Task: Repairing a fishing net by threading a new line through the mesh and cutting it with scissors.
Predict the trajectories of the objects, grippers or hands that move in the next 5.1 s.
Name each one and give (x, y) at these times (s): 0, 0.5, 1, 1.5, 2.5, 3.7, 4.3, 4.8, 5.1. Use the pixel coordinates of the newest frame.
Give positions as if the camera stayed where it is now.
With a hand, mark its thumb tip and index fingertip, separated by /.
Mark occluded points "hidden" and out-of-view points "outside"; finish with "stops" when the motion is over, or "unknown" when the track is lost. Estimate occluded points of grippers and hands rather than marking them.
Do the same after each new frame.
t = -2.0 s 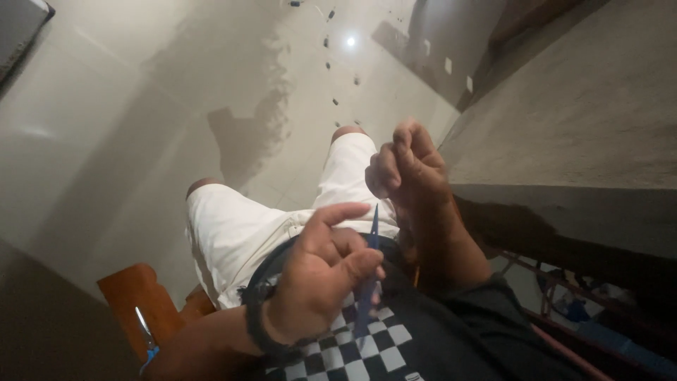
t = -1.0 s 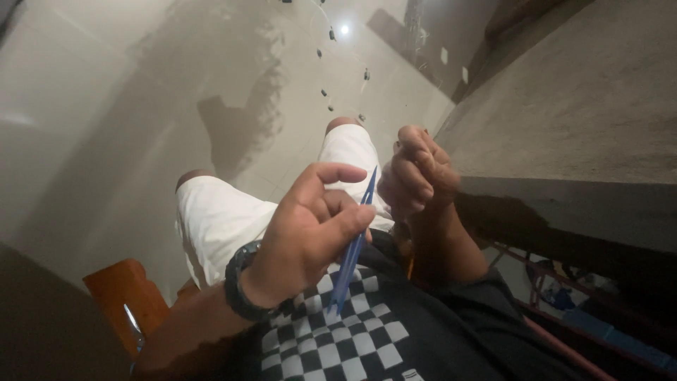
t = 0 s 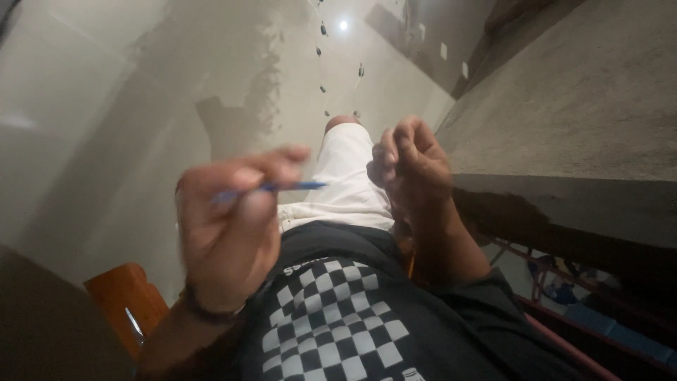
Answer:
blue plastic netting needle: (264, 189) (260, 259) (291, 271) (270, 253) (264, 258) hidden hidden hidden hidden
blue-handled scissors: (139, 334) (139, 334) (139, 334) (139, 334) (139, 334) (132, 355) (159, 346) (257, 330) (249, 291)
clear fishing net with small weights: (358, 85) (351, 74) (334, 73) (290, 84) (316, 76) (317, 36) (325, 46) (342, 34) (344, 44)
left hand: (263, 203)/(254, 186) (284, 259)/(290, 235) (286, 275)/(294, 271) (268, 256)/(269, 258) (264, 259)/(269, 255) (161, 330)/(121, 325) (150, 334)/(137, 318) (244, 342)/(255, 318) (250, 302)/(254, 279)
right hand: (404, 145)/(401, 152) (390, 133)/(388, 129) (370, 134)/(365, 130) (303, 149)/(303, 139) (318, 123)/(322, 116) (352, 51)/(349, 45) (357, 66)/(353, 60) (378, 59)/(375, 57) (381, 58)/(380, 54)

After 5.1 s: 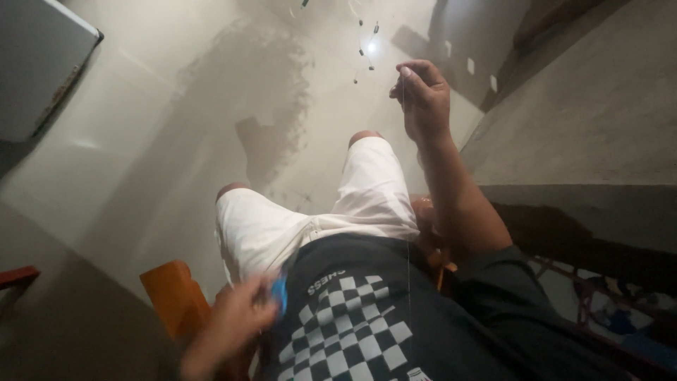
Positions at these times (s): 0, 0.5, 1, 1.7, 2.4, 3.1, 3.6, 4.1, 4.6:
blue plastic netting needle: hidden hidden hidden hidden hidden hidden (293, 344) (253, 266) (251, 260)
blue-handled scissors: (279, 288) (380, 111) (395, 105) (393, 106) (186, 314) (192, 308) stops
clear fishing net with small weights: (369, 61) (374, 62) (383, 59) (375, 57) (312, 51) (309, 70) (351, 81) (393, 67) (407, 64)
left hand: (280, 298)/(284, 278) (375, 133)/(377, 120) (390, 125)/(395, 116) (380, 122)/(382, 126) (195, 330)/(180, 317) unknown
right hand: (404, 72)/(403, 68) (420, 71)/(416, 72) (430, 74)/(425, 76) (427, 79)/(423, 82) (336, 49)/(329, 53) (332, 46)/(331, 46) (399, 60)/(389, 66) (453, 87)/(448, 82) (460, 95)/(459, 90)

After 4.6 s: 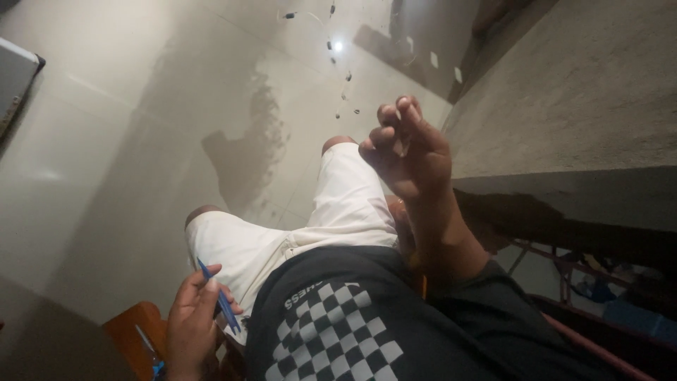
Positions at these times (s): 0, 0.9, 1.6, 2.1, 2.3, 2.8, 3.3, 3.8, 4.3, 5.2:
blue plastic netting needle: (219, 296) (363, 138) (393, 177) (370, 267) (361, 267) (334, 204) (226, 276) (270, 344) (285, 321) outside
clear fishing net with small weights: (348, 85) (362, 90) (330, 108) (322, 100) (327, 108) (312, 108) (308, 104) (262, 116) (236, 133) (260, 121)
left hand: (211, 281)/(220, 269) (344, 134)/(352, 131) (409, 198)/(410, 179) (364, 248)/(364, 224) (361, 246)/(350, 207) (322, 180)/(312, 150) (251, 260)/(262, 258) outside (295, 307)/(299, 288) (269, 373)/(277, 363)
right hand: (408, 111)/(403, 108) (411, 154)/(410, 133) (376, 172)/(380, 131) (375, 152)/(367, 112) (375, 154)/(364, 111) (379, 155)/(374, 113) (341, 166)/(332, 137) (295, 160)/(286, 140) (283, 166)/(274, 167) (311, 141)/(306, 145)

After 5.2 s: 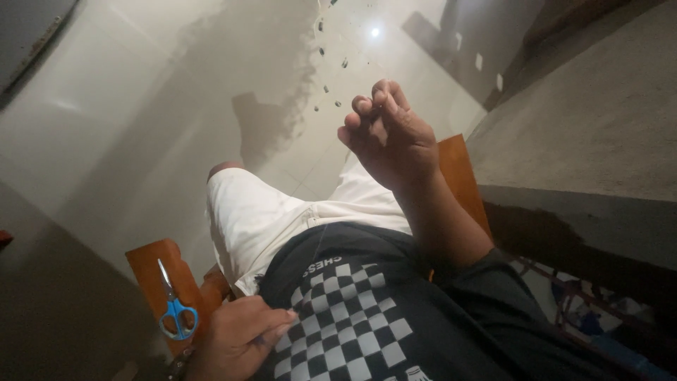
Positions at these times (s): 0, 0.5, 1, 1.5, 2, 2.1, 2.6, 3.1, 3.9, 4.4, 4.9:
blue plastic netting needle: (259, 341) (257, 340) (250, 281) (346, 141) (315, 163) (303, 175) (275, 191) (270, 182) (284, 179) (337, 160) (357, 163)
clear fishing net with small weights: (338, 72) (345, 58) (345, 65) (364, 86) (347, 103) (334, 110) (309, 144) (316, 138) (349, 109) stops
left hand: (288, 326)/(296, 319) (283, 327)/(292, 321) (265, 276)/(271, 264) (369, 130)/(368, 116) (351, 155)/(347, 159) (338, 165)/(338, 176) (307, 178)/(310, 187) (301, 167)/(302, 169) (291, 187)/(311, 174) (341, 167)/(347, 151) (377, 171)/(374, 148)
right hand: (383, 103)/(379, 106) (388, 97)/(384, 97) (392, 108)/(391, 119) (415, 152)/(412, 123) (399, 150)/(390, 134) (391, 151)/(388, 143) (362, 160)/(355, 166) (371, 167)/(361, 170) (408, 155)/(397, 167) (418, 153)/(409, 162) (405, 165)/(396, 164)

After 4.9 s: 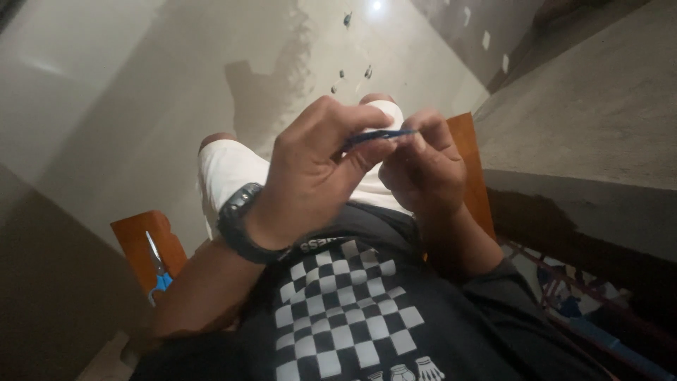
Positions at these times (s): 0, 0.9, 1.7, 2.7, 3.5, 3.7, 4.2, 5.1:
blue plastic netting needle: (365, 138) (238, 262) (292, 330) hidden (324, 162) (346, 148) (361, 151) (347, 235)
clear fishing net with small weights: (362, 76) (344, 68) (374, 50) (376, 58) (371, 79) (375, 84) (378, 90) (357, 73)
left hand: (387, 148)/(385, 122) (273, 237)/(276, 221) (350, 303)/(349, 295) (361, 298)/(364, 295) (321, 168)/(330, 153) (344, 152)/(353, 139) (359, 156)/(367, 141) (355, 240)/(362, 202)
right hand: (417, 142)/(407, 141) (385, 114)/(377, 121) (424, 107)/(412, 105) (405, 120)/(414, 122) (390, 152)/(402, 150) (393, 159)/(406, 157) (393, 169)/(409, 162) (385, 148)/(398, 144)

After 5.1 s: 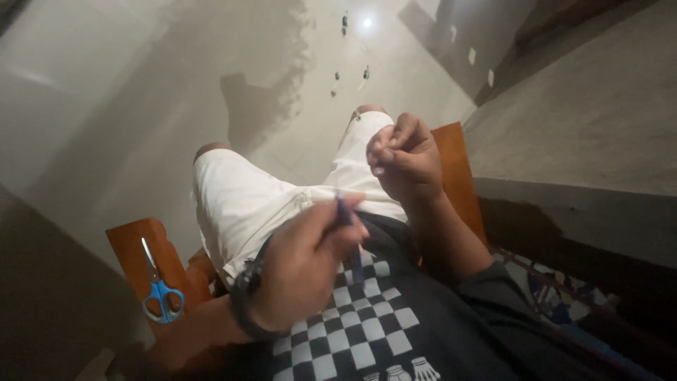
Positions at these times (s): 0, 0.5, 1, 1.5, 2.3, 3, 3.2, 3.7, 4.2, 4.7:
blue plastic netting needle: (350, 235) (358, 250) (365, 225) (252, 186) (311, 369) (341, 279) (347, 263) (271, 177) (361, 159) (389, 137)
clear fishing net with small weights: (358, 83) (362, 94) (364, 98) (370, 93) (378, 87) (381, 86) (379, 86) (382, 88) (386, 95) (384, 93)
left hand: (358, 239)/(363, 203) (370, 227)/(356, 210) (373, 199)/(364, 178) (244, 200)/(249, 176) (342, 367)/(350, 338) (349, 337)/(361, 348) (365, 259)/(370, 269) (260, 147)/(286, 152) (332, 156)/(361, 127) (388, 136)/(379, 145)
right hand: (384, 153)/(396, 150) (404, 162)/(413, 158) (409, 173)/(415, 167) (403, 166)/(412, 161) (399, 155)/(408, 151) (395, 157)/(406, 152) (392, 160)/(402, 154) (394, 162)/(408, 156) (421, 162)/(424, 157) (414, 161)/(422, 160)

